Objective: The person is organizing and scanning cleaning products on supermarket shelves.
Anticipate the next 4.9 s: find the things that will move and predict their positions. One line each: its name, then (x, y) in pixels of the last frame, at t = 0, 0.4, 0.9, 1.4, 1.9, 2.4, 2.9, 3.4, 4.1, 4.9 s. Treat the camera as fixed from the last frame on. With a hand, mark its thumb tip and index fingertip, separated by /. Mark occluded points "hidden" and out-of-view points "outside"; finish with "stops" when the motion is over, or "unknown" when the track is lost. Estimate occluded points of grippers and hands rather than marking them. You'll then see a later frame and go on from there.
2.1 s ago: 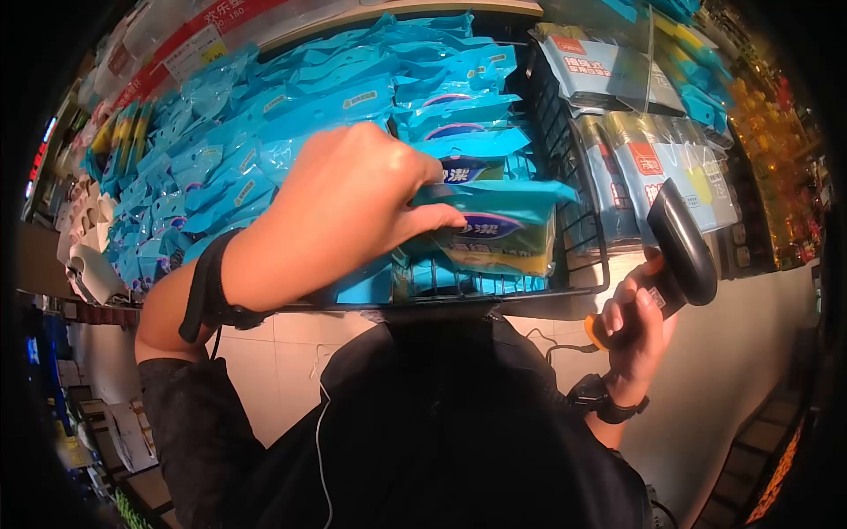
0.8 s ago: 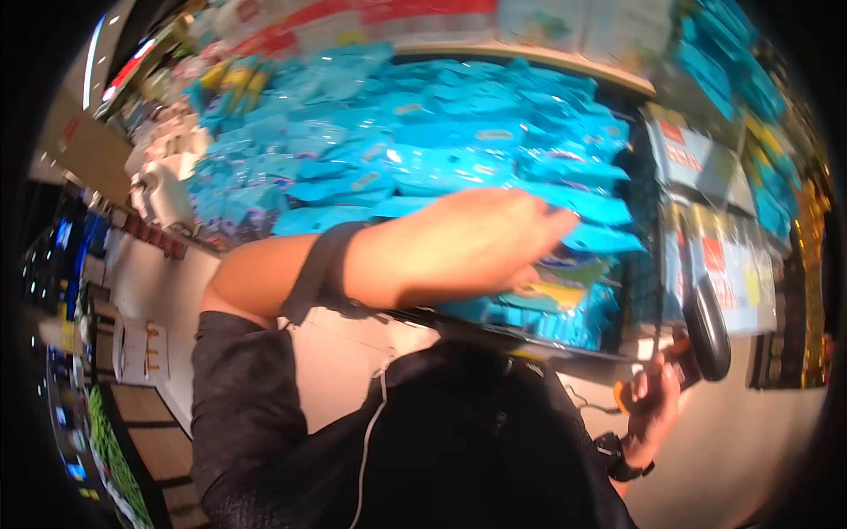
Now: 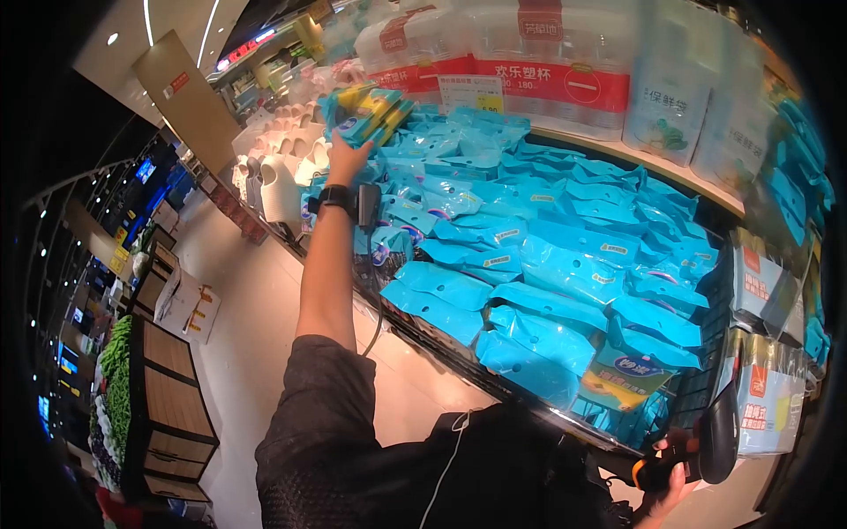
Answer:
black and orange barcode scanner: (701, 447) (702, 447) (707, 448) (710, 444) (704, 437) (721, 426) (720, 377) (719, 417) (726, 382) (733, 407)
blue and yellow sponge pack: (381, 122) (377, 119) (408, 131) (425, 127) (568, 307) (567, 317) (563, 312) (558, 301) (536, 388) (683, 397)
left hand: (372, 143)/(330, 126) (361, 144)/(344, 126) (362, 152)/(363, 133) (339, 127)/(328, 107) (511, 266)/(495, 266) (511, 273)/(494, 269) (501, 270)/(485, 267) (465, 257)/(459, 222) (506, 365)/(536, 341) (665, 356)/(687, 374)
right hand: (678, 466)/(694, 430) (678, 462)/(680, 435) (680, 469)/(701, 425) (684, 467)/(704, 427) (674, 461)/(691, 425) (683, 463)/(704, 422) (686, 432)/(711, 390) (686, 439)/(706, 397) (708, 402)/(710, 371) (722, 415)/(728, 383)

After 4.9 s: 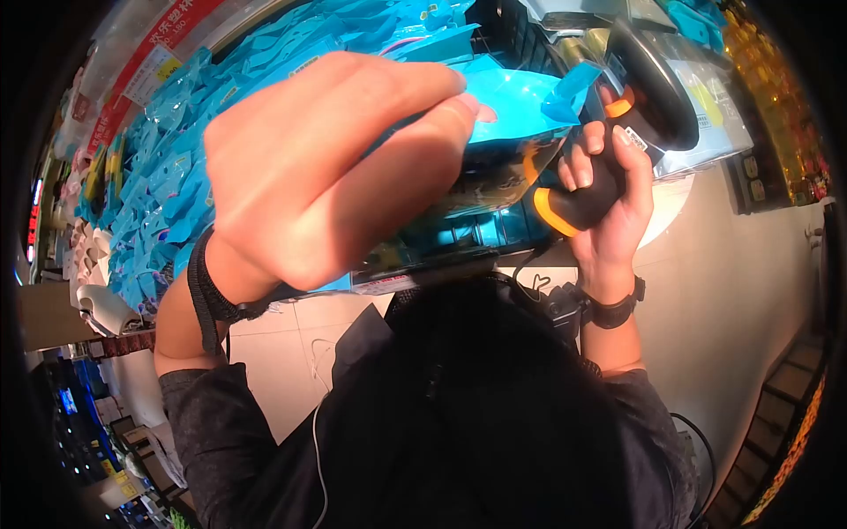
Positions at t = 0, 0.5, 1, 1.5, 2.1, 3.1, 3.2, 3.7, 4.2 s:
black and orange barcode scanner: (635, 116) (630, 123) (616, 104) (620, 116) (616, 110) (665, 148) (660, 201) (720, 199) (766, 181)
blue and yellow sponge pack: (510, 139) (462, 205) (441, 199) (471, 229) stops
blue and yellow sponge pack: (111, 174) (111, 174) (111, 174) (111, 174) (113, 174) (249, 158) (261, 166) (311, 181) (588, 153)
left hand: (407, 108)/(453, 98) (432, 207)/(429, 159) (411, 195)/(433, 139) (214, 275)/(192, 159) (117, 221)/(106, 203) (103, 148)/(105, 130) (114, 145)/(118, 123) (121, 161)/(106, 101) (338, 174)/(370, 38)
right hand: (624, 134)/(601, 93) (622, 135)/(596, 92) (610, 129)/(582, 94) (617, 126)/(596, 126) (612, 123)/(591, 137) (650, 231)/(627, 147) (652, 283)/(642, 182) (679, 308)/(666, 184) (654, 329)/(692, 145)

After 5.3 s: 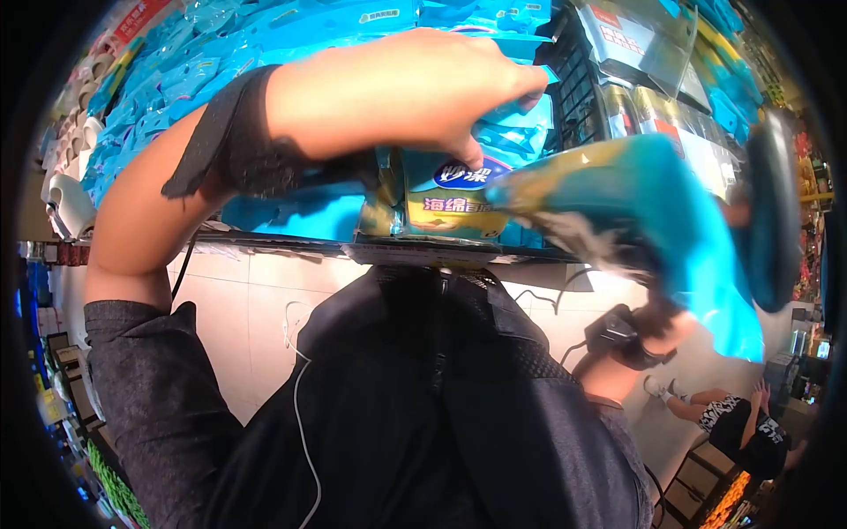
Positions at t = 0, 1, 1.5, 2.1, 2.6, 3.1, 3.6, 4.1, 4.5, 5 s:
black and orange barcode scanner: (768, 218) (607, 144) (569, 144) (606, 91) (568, 70) (601, 60) (635, 88) (686, 172) (342, 192) (674, 264)
blue and yellow sponge pack: (457, 185) (463, 145) stops
blue and yellow sponge pack: (635, 218) (487, 214) (481, 202) stops
blue and yellow sponge pack: (105, 79) (105, 79) (105, 79) (105, 79) (105, 79) (105, 79) (122, 67) hidden (117, 93) (110, 169)
left hand: (485, 124)/(520, 94) (425, 217)/(501, 170) (413, 269)/(482, 188) (272, 223)/(239, 119) (149, 181)/(125, 140) (108, 213)/(96, 152) (120, 105)/(110, 77) unknown
right hand: (648, 241)/(667, 189) (587, 175)/(576, 153) (552, 171)/(549, 136) (610, 105)/(589, 74) (576, 83)/(557, 61) (574, 153)/(619, 93) (637, 101)/(612, 64) (699, 178)/(702, 123) (289, 380)/(370, 162) (538, 393)/(590, 247)

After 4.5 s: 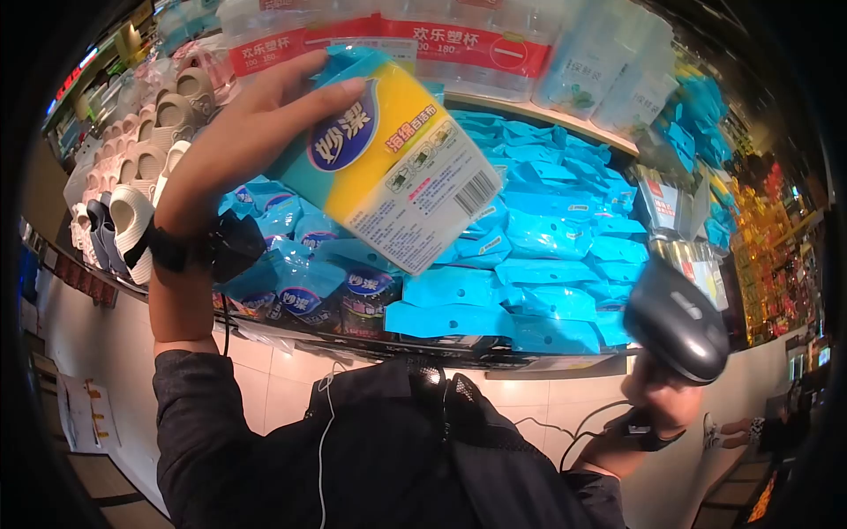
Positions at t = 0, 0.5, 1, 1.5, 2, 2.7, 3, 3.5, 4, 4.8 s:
black and orange barcode scanner: (675, 328) (716, 334) (726, 363) (725, 361) (724, 363) (722, 354) stops
blue and yellow sponge pack: (394, 161) (524, 279) (706, 246) (660, 165) (656, 158) (638, 146) (657, 158) (624, 160) (625, 161) hidden
left hand: (357, 86)/(350, 79) (447, 221)/(487, 206) (736, 283)/(703, 174) (666, 157)/(665, 138) (667, 138)/(657, 129) (646, 118)/(633, 120) (661, 177)/(640, 141) (617, 181)/(613, 156) (614, 159)/(617, 154) (666, 190)/(655, 200)
right hand: (654, 395)/(658, 317) (690, 385)/(689, 337) (719, 381)/(716, 363) (721, 383)/(713, 362) (720, 381)/(714, 363) (719, 369)/(712, 353) stops

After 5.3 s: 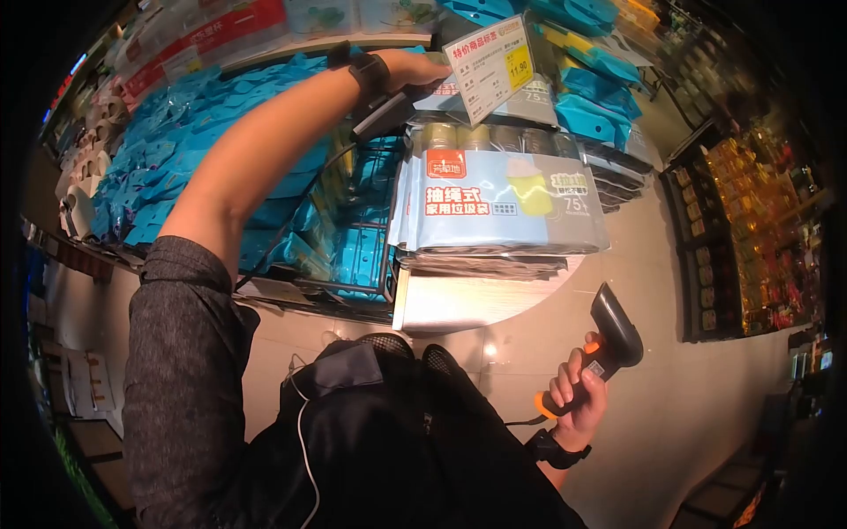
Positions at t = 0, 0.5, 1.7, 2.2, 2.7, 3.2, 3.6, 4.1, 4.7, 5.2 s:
black and orange barcode scanner: (606, 341) (644, 327) (345, 67) (336, 91) (354, 92) (413, 150) (385, 161) (353, 156) (354, 185) (366, 203)
left hand: (453, 66)/(438, 90) (454, 64)/(434, 90) (138, 225)/(146, 202) (144, 229)/(156, 216) (127, 252)/(134, 245) (162, 182)/(155, 182) (207, 130)/(204, 133) (235, 85)/(224, 97) (288, 1)/outside outside
right hand: (588, 371)/(587, 336) (619, 353)/(621, 314) (338, 71)/(343, 72) (333, 82)/(332, 88) (351, 85)/(360, 80) (399, 187)/(402, 146) (362, 214)/(367, 176) (327, 211)/(335, 173) (306, 235)/(310, 201) (313, 252)/(331, 198)

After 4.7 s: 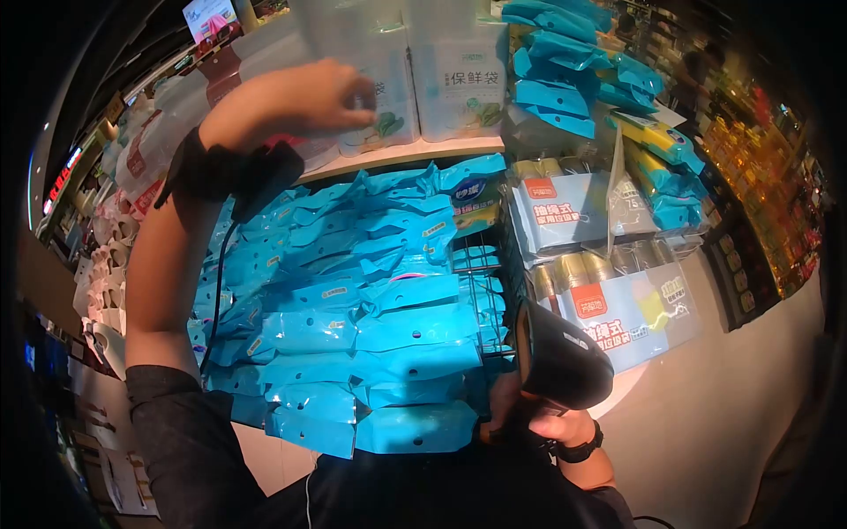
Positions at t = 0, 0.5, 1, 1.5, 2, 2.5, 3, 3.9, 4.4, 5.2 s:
black and orange barcode scanner: (556, 368) (556, 374) (555, 355) (552, 335) (556, 336) (540, 371) (540, 382) (540, 392) (533, 387) (531, 390)
blue and yellow sponge pack: hidden (575, 15) (545, 22) (293, 235) (343, 250) (477, 161) (484, 211) (506, 242) (479, 217) (473, 213)
left hand: (373, 118)/(361, 108) outside outside (253, 140)/(248, 151) (288, 128)/(298, 131) (433, 106)/(430, 95) (489, 209)/(471, 155) (474, 257)/(481, 232) (464, 233)/(461, 203) (471, 194)/(464, 161)
right hand: (533, 429)/(497, 384) (525, 433)/(507, 370) (534, 417)/(509, 373) (546, 410)/(527, 351) (548, 413)/(529, 346) (532, 424)/(517, 388) (525, 443)/(517, 390) (522, 453)/(516, 398) (521, 440)/(516, 383) (519, 443)/(519, 369)

